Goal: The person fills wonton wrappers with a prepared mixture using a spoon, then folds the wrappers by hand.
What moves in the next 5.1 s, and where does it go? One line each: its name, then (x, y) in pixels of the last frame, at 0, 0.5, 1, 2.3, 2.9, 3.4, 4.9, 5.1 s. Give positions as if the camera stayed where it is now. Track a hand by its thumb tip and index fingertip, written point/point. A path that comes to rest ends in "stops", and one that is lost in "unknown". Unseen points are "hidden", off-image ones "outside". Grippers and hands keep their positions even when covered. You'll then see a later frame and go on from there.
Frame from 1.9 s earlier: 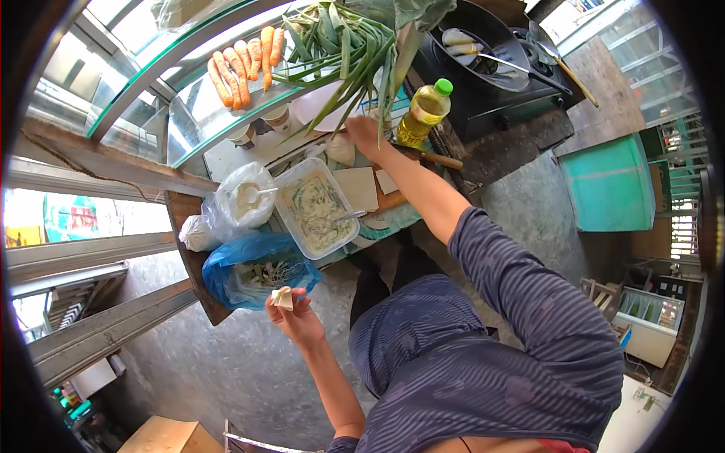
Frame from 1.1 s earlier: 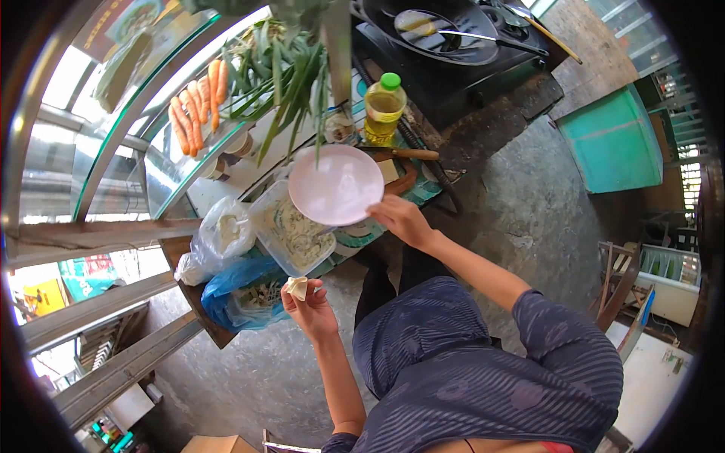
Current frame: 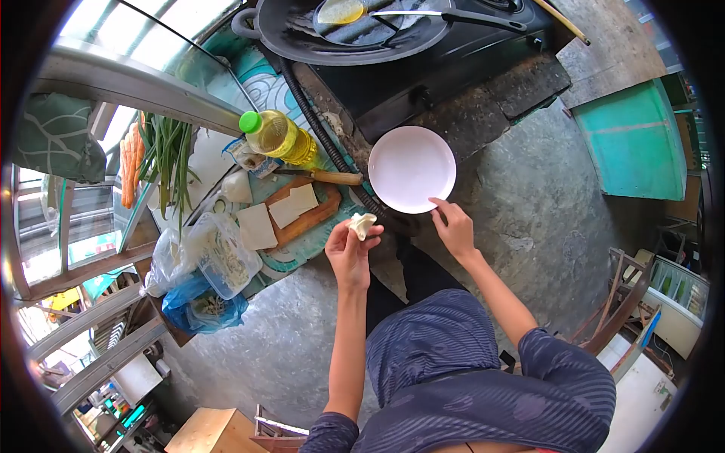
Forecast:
wonton wrapper with filling: (362, 224) (389, 193) (400, 175) (381, 161) stops
left hand: (351, 231)/(352, 215) (381, 197)/(379, 186) (390, 180)/(389, 172) (384, 208)/(379, 199) (371, 218)/(367, 210) (356, 233)/(353, 226) (315, 274)/(312, 271) (296, 278)/(293, 277)
right hand: (436, 213)/(434, 202) (452, 193)/(454, 181) (411, 177)/(406, 164) (390, 158)/(387, 153) (387, 154)/(384, 149) (418, 131)/(422, 124) (420, 119)/(431, 110) (384, 148)/(393, 143)

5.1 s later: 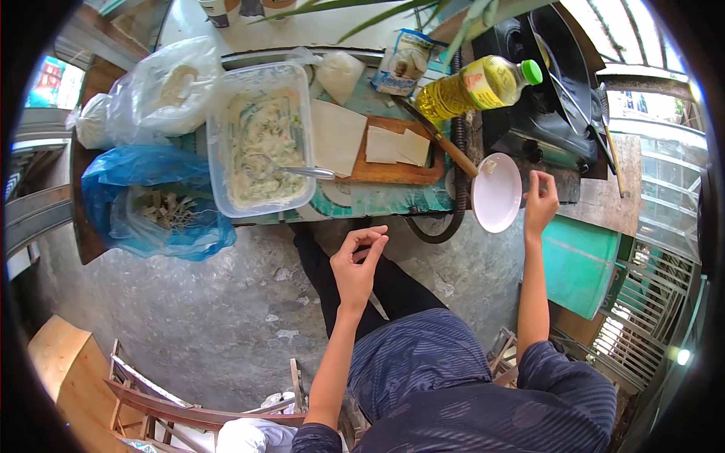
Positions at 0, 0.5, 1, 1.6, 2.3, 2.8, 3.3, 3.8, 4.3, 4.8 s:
wonton wrapper with filling: hidden hidden (404, 143) (412, 146) (320, 204) (179, 210) (194, 205) (229, 165) (239, 174) (213, 166)
metal spoon: (297, 171) (297, 171) (297, 171) (297, 171) (297, 171) (264, 155) (274, 162) (276, 141) (288, 191) (309, 108)
left hand: (384, 238)/(378, 235) (366, 236)/(364, 227) (370, 221)/(367, 210) (384, 200)/(384, 195) (315, 200)/(337, 184) (161, 210)/(181, 191) (171, 213)/(193, 192) (187, 173)/(225, 157) (187, 165)/(238, 155) (168, 158)/(220, 150)
right hand: (534, 174)/(534, 174) (395, 160)/(401, 135) (395, 146)/(400, 142) (404, 143)/(404, 138) (341, 176)/(335, 154) (266, 149)/(266, 146) (296, 131)/(287, 144) (358, 139)/(331, 139) (357, 221)/(333, 220) (408, 149)/(392, 132)

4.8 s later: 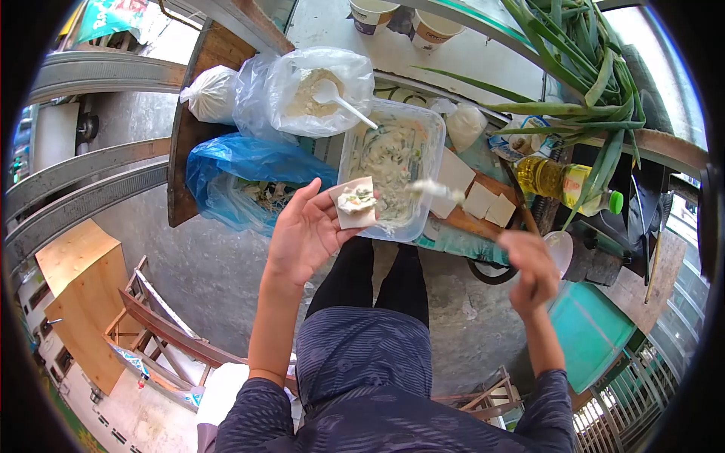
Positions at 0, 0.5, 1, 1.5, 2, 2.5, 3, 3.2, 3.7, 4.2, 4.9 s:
wonton wrapper with filling: (356, 202) (398, 215) (414, 236) (418, 253) (419, 256) (423, 259) (420, 264) (419, 268) (439, 290) (504, 302) (559, 291)
metal spoon: (462, 206) (417, 203) (417, 203) (417, 203) (417, 203) (417, 203) (417, 203) (417, 203) (417, 203) (417, 203) hidden
left hand: (312, 180)/(362, 185) (371, 205)/(402, 195) (391, 266)/(415, 215) (399, 270)/(422, 224) (404, 265)/(411, 217) (403, 265)/(411, 235) (406, 268)/(414, 245) (410, 271)/(416, 254) (439, 292)/(447, 278) (506, 306)/(521, 296) (563, 297)/(579, 286)
right hand: (512, 263)/(509, 252) (445, 228)/(457, 199) (428, 250)/(431, 220) (430, 265)/(436, 236) (430, 273)/(436, 244) (435, 268)/(444, 238) (429, 274)/(440, 241) (427, 276)/(439, 249) (450, 293)/(467, 275) (516, 312)/(535, 298) (567, 299)/(573, 293)

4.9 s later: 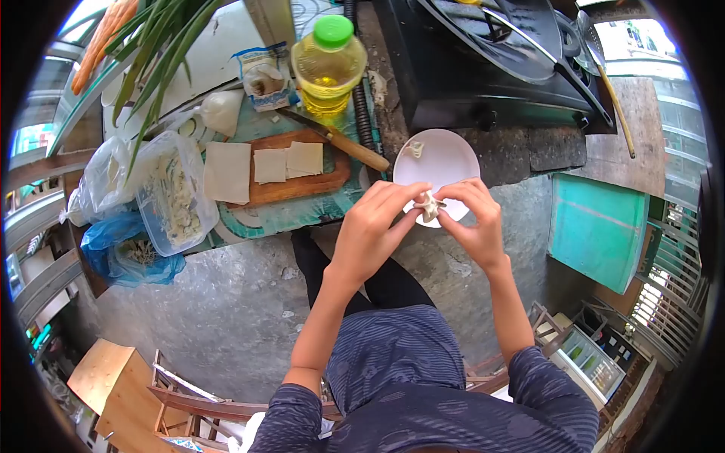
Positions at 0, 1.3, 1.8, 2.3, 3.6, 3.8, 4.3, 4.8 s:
wonton wrapper with filling: (428, 206) (433, 143) stops
wonton wrapper with filling: hidden hidden hidden (296, 157) (165, 256) (168, 257) (179, 253) (172, 243)
metal spoon: hidden hidden hidden hidden (166, 217) (156, 212) (162, 204) (163, 191)
left hand: (416, 214)/(426, 183) (434, 150)/(440, 124) (385, 197)/(379, 180) (249, 240)/(241, 230) (133, 258)/(141, 255) (138, 257)/(145, 259) (145, 255)/(154, 253) (138, 256)/(148, 249)
right hand: (441, 211)/(443, 198) (445, 148)/(447, 141) (450, 158)/(451, 144) (298, 168)/(300, 140) (156, 219)/(156, 197) (146, 216)/(146, 205) (152, 199)/(158, 199) (164, 171)/(170, 173)

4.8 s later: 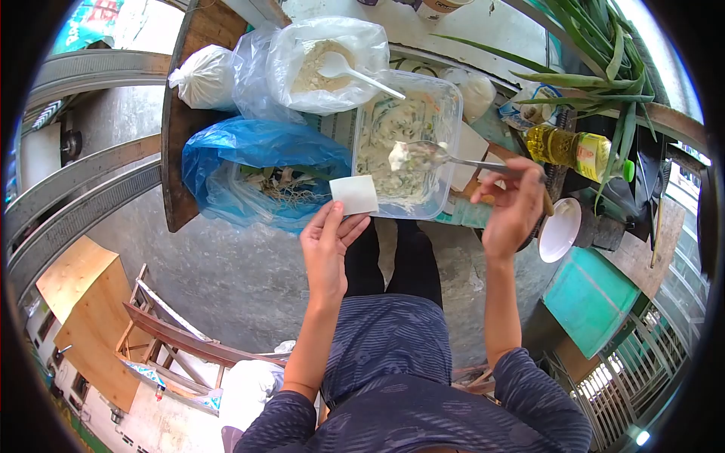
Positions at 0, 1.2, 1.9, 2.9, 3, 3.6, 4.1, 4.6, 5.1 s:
wonton wrapper with filling: (353, 195) (395, 202) (375, 189) (358, 188) (360, 187) (384, 196) (389, 206) (384, 194) (388, 191)
metal spoon: (467, 162) (474, 213) (439, 173) (428, 155) (439, 152) (436, 202) (451, 201) (455, 193) (471, 185)
left hand: (335, 204)/(348, 199) (374, 207)/(392, 199) (353, 196)/(374, 190) (341, 193)/(359, 187) (341, 191)/(359, 186) (359, 197)/(386, 196) (364, 205)/(388, 199) (352, 194)/(380, 190) (361, 189)/(380, 186)
right hand: (538, 173)/(510, 163) (545, 218)/(527, 224) (494, 197)/(494, 183) (456, 163)/(445, 154) (482, 165)/(462, 158) (492, 202)/(482, 208) (503, 201)/(493, 207) (506, 197)/(495, 205) (520, 194)/(510, 201)

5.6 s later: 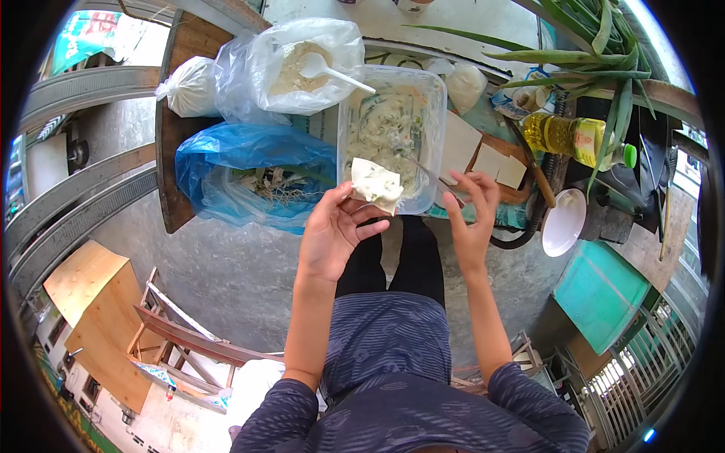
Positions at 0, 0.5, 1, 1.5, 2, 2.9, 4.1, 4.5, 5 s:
wonton wrapper with filling: (376, 185) (404, 210) (407, 218) (415, 229) (435, 264) (554, 272) (589, 221) (585, 211) (584, 208)
left hand: (340, 186)/(364, 180) (372, 206)/(392, 206) (384, 216)/(397, 206) (398, 253)/(409, 217) (420, 269)/(427, 249) (541, 273)/(551, 263) (589, 224)/(592, 219) (583, 214)/(586, 207) (585, 225)/(591, 215)
right hand: (454, 194)/(454, 179) (426, 223)/(421, 191) (415, 236)/(417, 195) (426, 241)/(423, 208) (438, 274)/(449, 247) (560, 282)/(570, 271) (588, 229)/(592, 226) (585, 218)/(589, 214) (582, 220)/(588, 212)

